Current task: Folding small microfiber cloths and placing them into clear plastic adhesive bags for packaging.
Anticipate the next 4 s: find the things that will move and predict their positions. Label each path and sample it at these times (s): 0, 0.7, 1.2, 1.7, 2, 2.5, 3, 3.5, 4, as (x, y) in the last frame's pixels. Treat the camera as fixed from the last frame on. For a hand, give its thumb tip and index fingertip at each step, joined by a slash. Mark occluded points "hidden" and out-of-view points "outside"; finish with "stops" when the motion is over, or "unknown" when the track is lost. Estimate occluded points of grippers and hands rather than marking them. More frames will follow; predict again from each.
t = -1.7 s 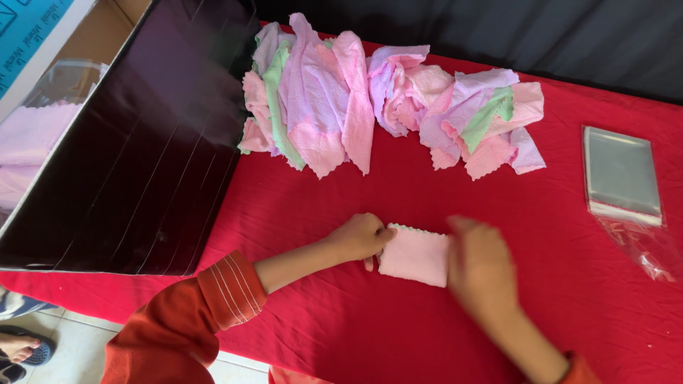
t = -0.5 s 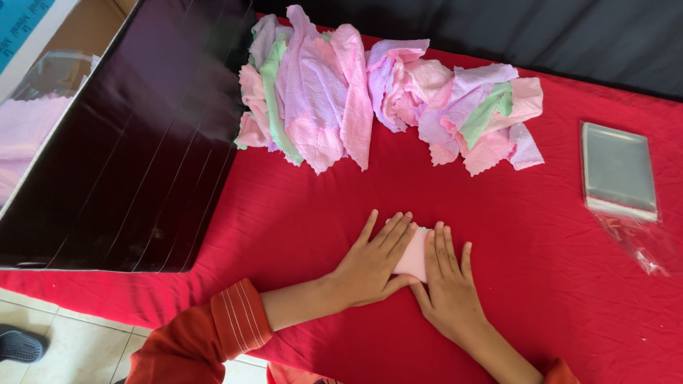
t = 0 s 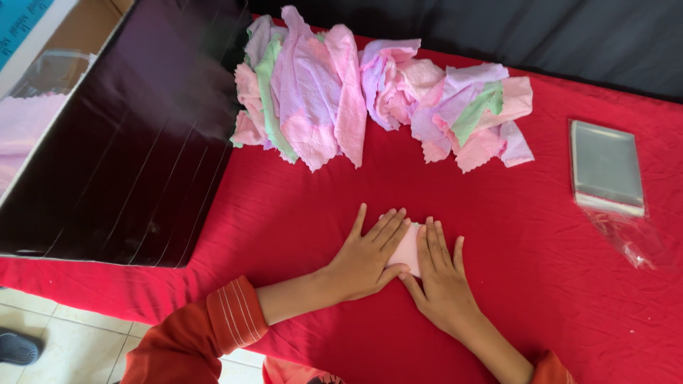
folded pink and green cloth bundle: (406, 251) (417, 248) (449, 227) (424, 250) (418, 250) (426, 252) (430, 265) (439, 271) (433, 251)
left hand: (405, 267)/(406, 220) (408, 242)/(409, 229) (407, 206)/(416, 189) (416, 271)/(418, 218) (428, 300)/(414, 233) (420, 264)/(416, 225) (418, 261)/(423, 239) (425, 267)/(433, 257) (423, 247)/(427, 222)
right hand: (403, 272)/(423, 227) (464, 248)/(457, 213) (462, 255)/(460, 233) (423, 268)/(442, 221) (414, 272)/(423, 227) (441, 256)/(446, 219) (443, 258)/(449, 238) (455, 271)/(455, 224) (481, 250)/(492, 214)

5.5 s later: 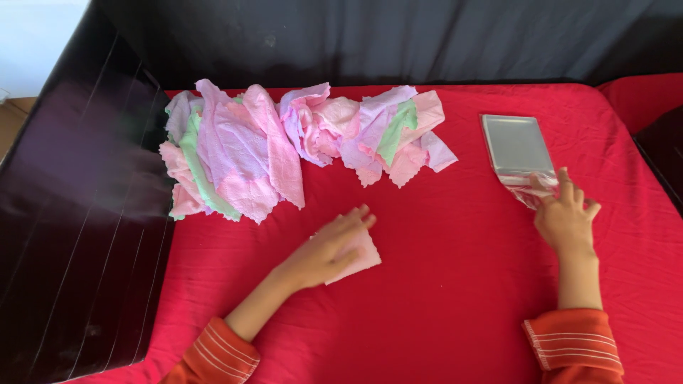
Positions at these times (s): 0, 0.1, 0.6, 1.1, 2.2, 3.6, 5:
folded pink and green cloth bundle: (354, 256) (351, 250) (365, 281) stops
clear plastic adhesive bag: hidden hidden hidden hidden (535, 198) (616, 136) (368, 210)
left hand: (361, 250)/(371, 217) (350, 236)/(357, 210) (362, 258)/(367, 248) (343, 229)/(355, 227) (347, 240)/(356, 230) (346, 232)/(357, 225) (349, 228)/(352, 225)
right hand: (545, 206)/(534, 177) (542, 204)/(533, 176) (540, 194)/(545, 188) (547, 201)/(553, 192) (556, 236)/(562, 230) outside/(677, 174) (428, 202)/(381, 207)

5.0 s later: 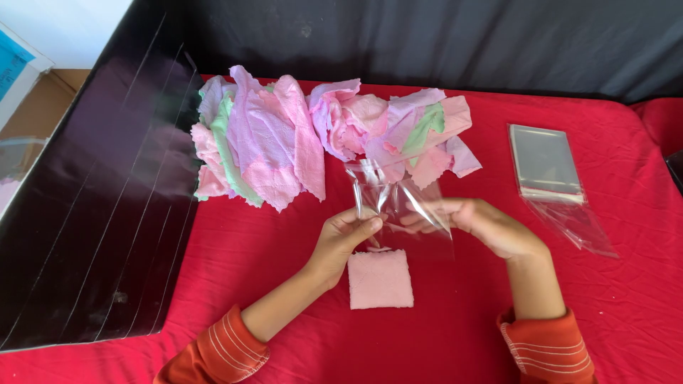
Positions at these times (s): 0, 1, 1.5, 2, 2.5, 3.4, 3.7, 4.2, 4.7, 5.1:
folded pink and green cloth bundle: (380, 279) (380, 279) (380, 279) (380, 279) (380, 279) (380, 279) (380, 279) (377, 288) (408, 258) (444, 240)
clear plastic adhesive bag: (400, 208) (404, 216) (384, 195) (378, 212) (377, 213) (380, 218) (374, 209) (349, 234) (392, 268) (369, 257)
left hand: (379, 224)/(382, 221) (389, 237)/(390, 234) (386, 239)/(382, 220) (365, 216)/(374, 209) (371, 222)/(378, 216) (379, 233)/(380, 222) (362, 217)/(363, 217) (361, 223)/(369, 231) (376, 262)/(382, 255) (365, 250)/(365, 212)
right hand: (465, 206)/(413, 207) (424, 217)/(413, 200) (412, 244)/(405, 224) (411, 257)/(400, 227) (412, 244)/(403, 224) (420, 266)/(410, 235) (388, 267)/(387, 248) (367, 291)/(362, 262) (405, 266)/(405, 246) (438, 240)/(438, 228)

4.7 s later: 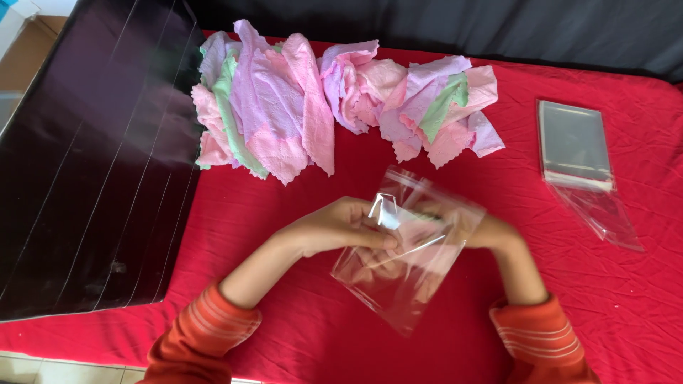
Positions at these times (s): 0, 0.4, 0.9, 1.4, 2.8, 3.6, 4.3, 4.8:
folded pink and green cloth bundle: (418, 237) (458, 220) (468, 216) (430, 205) (426, 183) (424, 208) (424, 218) (427, 205)
clear plastic adhesive bag: (406, 249) (380, 235) (388, 253) (387, 256) (382, 256) (379, 251) (377, 238) (380, 249)
left hand: (389, 241)/(395, 234) (376, 227)/(377, 188) (385, 236)/(393, 210) (388, 235)/(390, 208) (385, 235)/(390, 225) (382, 228)/(386, 210) (379, 226)/(380, 200) (383, 227)/(395, 208)
right hand: (416, 246)/(417, 225) (452, 221)/(453, 208) (465, 213)/(465, 202) (436, 194)/(428, 185) (428, 175)/(433, 156) (425, 210)/(419, 192) (423, 216)/(420, 203) (430, 204)/(431, 186)

